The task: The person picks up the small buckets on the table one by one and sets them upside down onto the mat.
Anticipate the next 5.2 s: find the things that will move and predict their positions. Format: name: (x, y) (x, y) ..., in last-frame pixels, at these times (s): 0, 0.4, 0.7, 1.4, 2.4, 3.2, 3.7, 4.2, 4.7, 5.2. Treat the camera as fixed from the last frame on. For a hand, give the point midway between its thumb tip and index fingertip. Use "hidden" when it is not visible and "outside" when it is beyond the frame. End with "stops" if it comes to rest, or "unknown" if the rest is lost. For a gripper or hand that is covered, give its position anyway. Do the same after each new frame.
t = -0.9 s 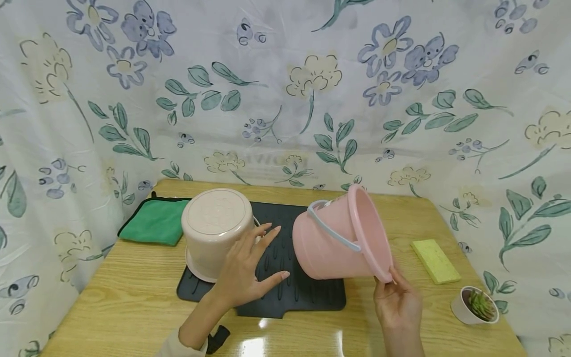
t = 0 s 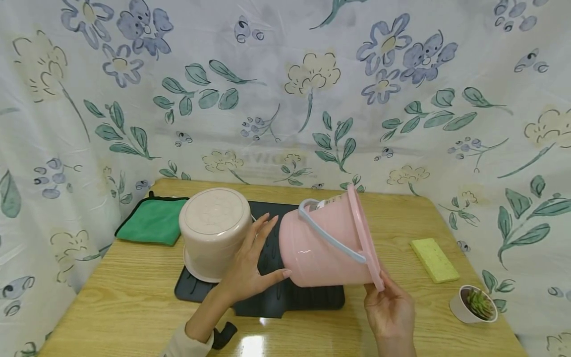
pink bucket with light blue handle: (328, 244) (326, 246) (324, 248) (319, 252) (317, 253) (313, 239) (309, 238) stops
left hand: (278, 244) (278, 246) (275, 248) (265, 252) (269, 254) (286, 241) (290, 240) (292, 239) (296, 240) (298, 239)
right hand: (371, 264) (367, 269) (364, 274) (356, 276) (349, 285) (342, 269) (339, 274) (335, 278) (332, 278) (332, 281)

